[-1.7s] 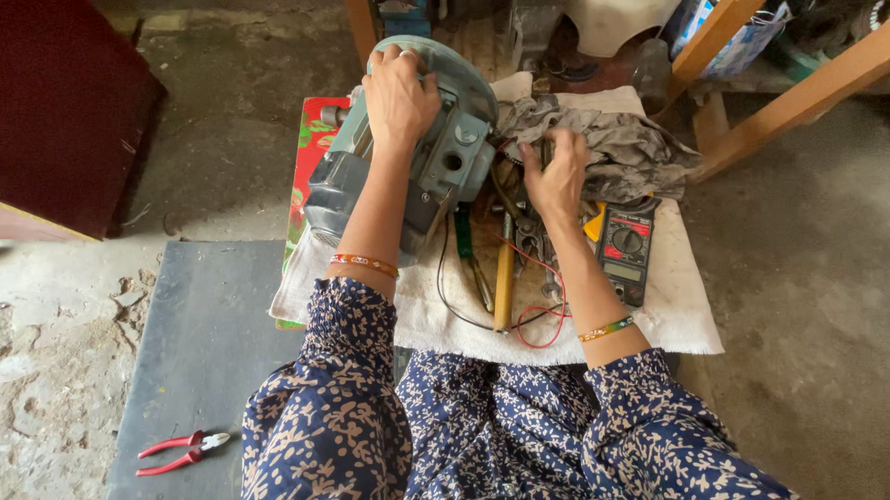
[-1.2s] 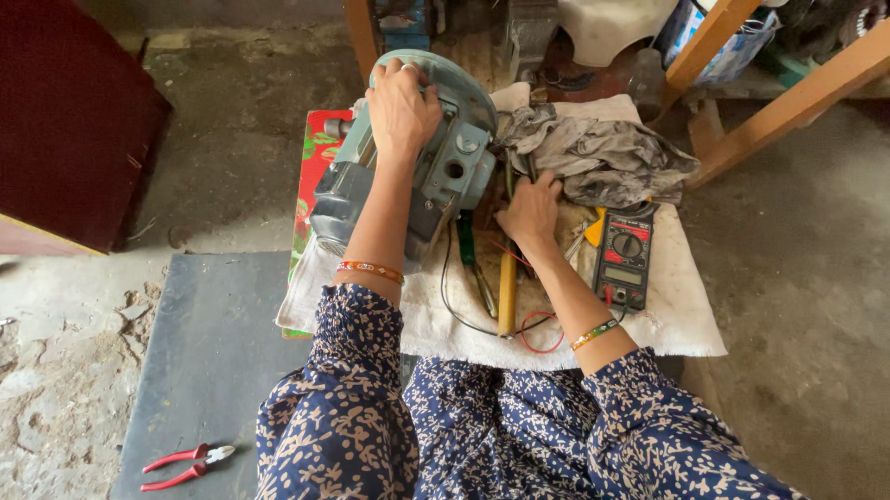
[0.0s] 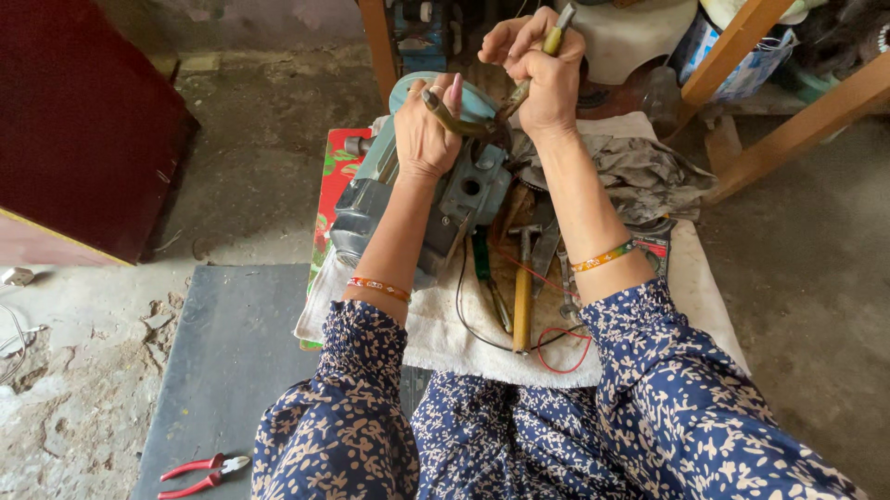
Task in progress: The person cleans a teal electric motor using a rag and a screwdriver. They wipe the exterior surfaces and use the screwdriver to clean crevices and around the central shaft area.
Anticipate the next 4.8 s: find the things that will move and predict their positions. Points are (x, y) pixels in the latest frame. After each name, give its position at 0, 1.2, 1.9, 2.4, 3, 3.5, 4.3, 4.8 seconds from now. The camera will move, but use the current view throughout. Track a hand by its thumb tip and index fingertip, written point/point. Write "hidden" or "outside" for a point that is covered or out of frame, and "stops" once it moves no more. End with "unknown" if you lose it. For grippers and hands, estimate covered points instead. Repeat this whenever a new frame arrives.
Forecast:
large pliers with olive-green handles: (494, 122) (497, 120) (474, 121) (471, 109) (468, 99) (490, 124) (493, 122) (454, 84)
left hand: (456, 86)/(458, 81) (499, 139)/(524, 82) (491, 130)/(502, 113) (505, 117)/(509, 122) (501, 106)/(512, 126) (474, 119)/(508, 79) (492, 128)/(524, 104) (494, 117)/(506, 99)
right hand: (520, 68)/(520, 55) (520, 74)/(506, 45) (440, 99)/outside (458, 107)/(506, 19) (462, 93)/(534, 32) (541, 32)/(523, 73) (597, 11)/(552, 60) unknown

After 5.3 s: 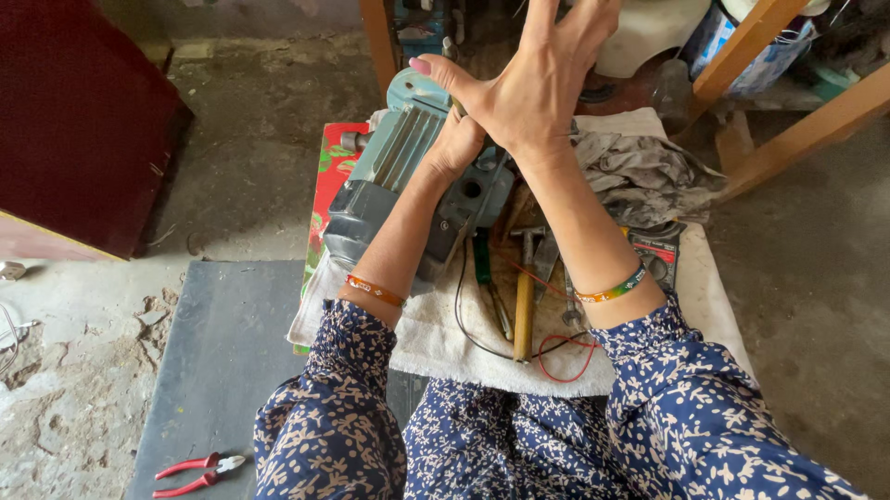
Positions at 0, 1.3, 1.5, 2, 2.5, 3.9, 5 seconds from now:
large pliers with olive-green handles: (460, 111) hidden hidden (453, 72) (504, 129) (499, 131) (549, 226)
left hand: (499, 106)/(510, 96) (508, 79)/(515, 100) (508, 81)/(517, 98) (498, 75)/(508, 109) (493, 113)/(538, 103) (492, 105)/(531, 98) (410, 53)/(397, 62)
right hand: (436, 69)/outside (428, 54)/outside (428, 48)/outside (435, 59)/(542, 2) (558, 69)/outside (596, 1)/(572, 72) (577, 148)/(589, 162)

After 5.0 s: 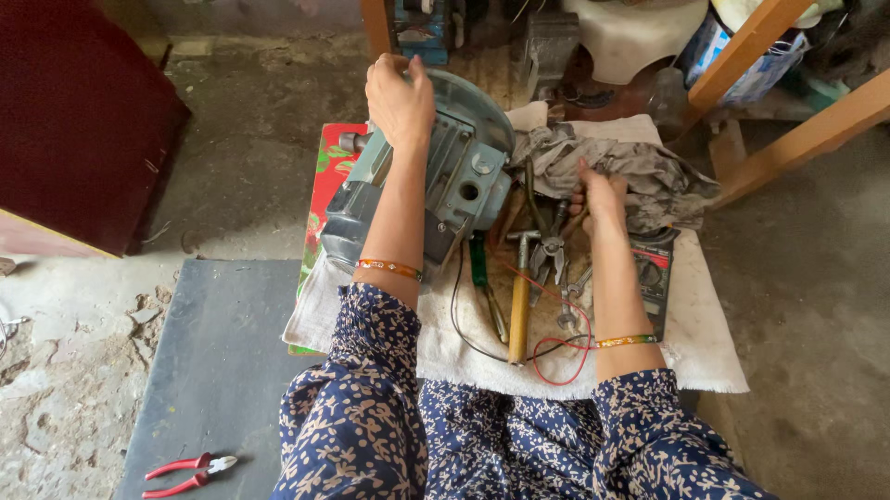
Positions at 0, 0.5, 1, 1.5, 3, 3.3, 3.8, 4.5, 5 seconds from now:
left hand: (415, 58)/(403, 67) (426, 66)/(414, 69) (428, 69)/(418, 69) (428, 70)/(419, 70) (428, 69)/(417, 70) (428, 71)/(418, 71) (428, 69)/(419, 68) (431, 71)/(419, 70) (440, 94)/(413, 70)
right hand: (577, 155)/(589, 169) (484, 179)/(472, 154) (475, 160)/(480, 155) (476, 170)/(479, 154) (469, 165)/(486, 151) (481, 174)/(490, 149) (472, 166)/(489, 151) (479, 171)/(491, 154) (501, 155)/(501, 140)

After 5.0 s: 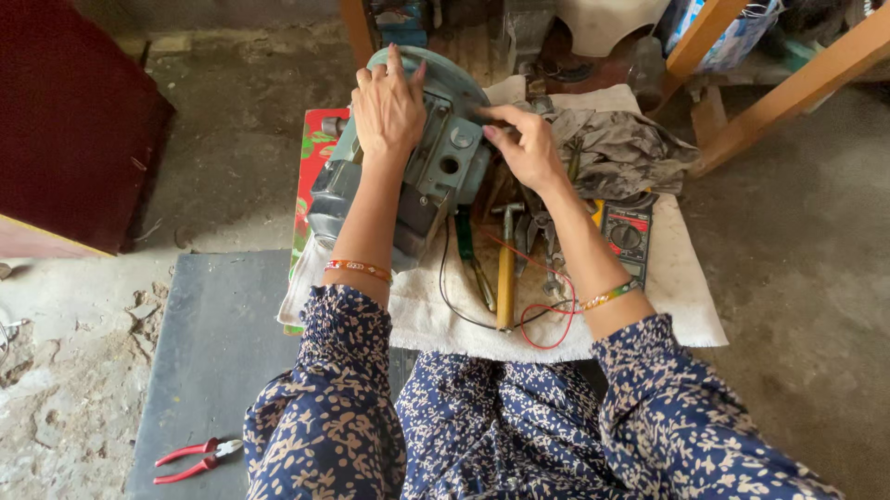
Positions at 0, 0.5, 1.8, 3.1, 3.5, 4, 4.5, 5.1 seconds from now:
right hand: (485, 130)/(484, 115) (528, 154)/(534, 144) (467, 203)/(487, 163) (469, 233)/(483, 190) (494, 189)/(504, 138) (509, 163)/(503, 138) (505, 164)/(499, 148) (504, 156)/(489, 151)

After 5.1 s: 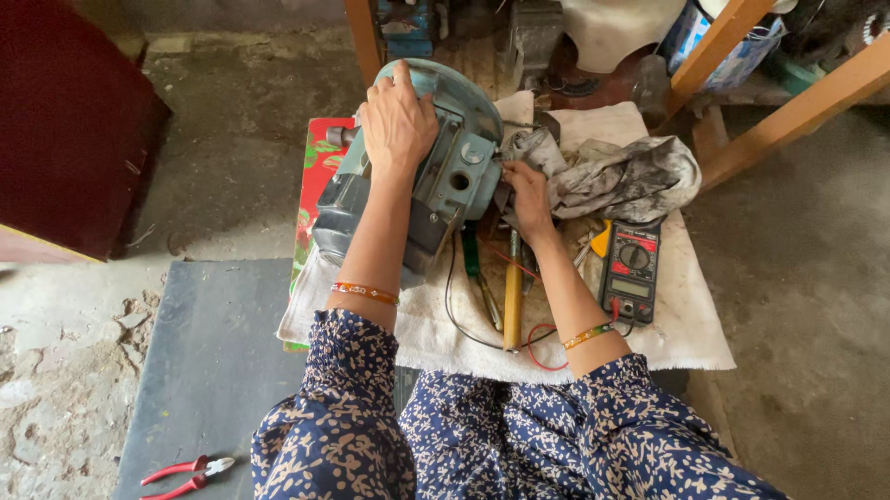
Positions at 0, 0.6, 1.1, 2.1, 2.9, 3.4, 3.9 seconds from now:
dirty grey rag: (605, 176) (599, 179) (615, 186) (601, 181) (610, 180) (586, 170) (600, 182)
right hand: (508, 174)/(494, 168) (500, 183)/(489, 173) (504, 196)/(498, 177) (500, 221)/(497, 215) (541, 165)/(551, 167) (611, 110)/(605, 125) (490, 174)/(482, 152)

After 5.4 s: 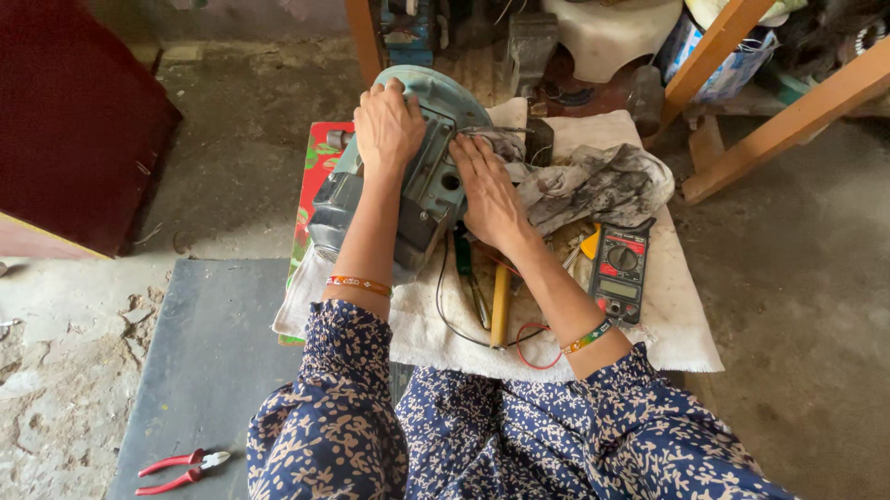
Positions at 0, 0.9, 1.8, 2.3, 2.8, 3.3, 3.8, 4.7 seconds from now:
dirty grey rag: (584, 186) (592, 187) (567, 188) (562, 196) (570, 198) (563, 198) stops
right hand: (484, 201)/(455, 142) (476, 169)/(472, 161) (443, 193)/(419, 189) (439, 188)/(424, 179) (479, 164)/(455, 155) (452, 215)/(434, 199) (460, 228)/(430, 209) (455, 241)/(435, 214)

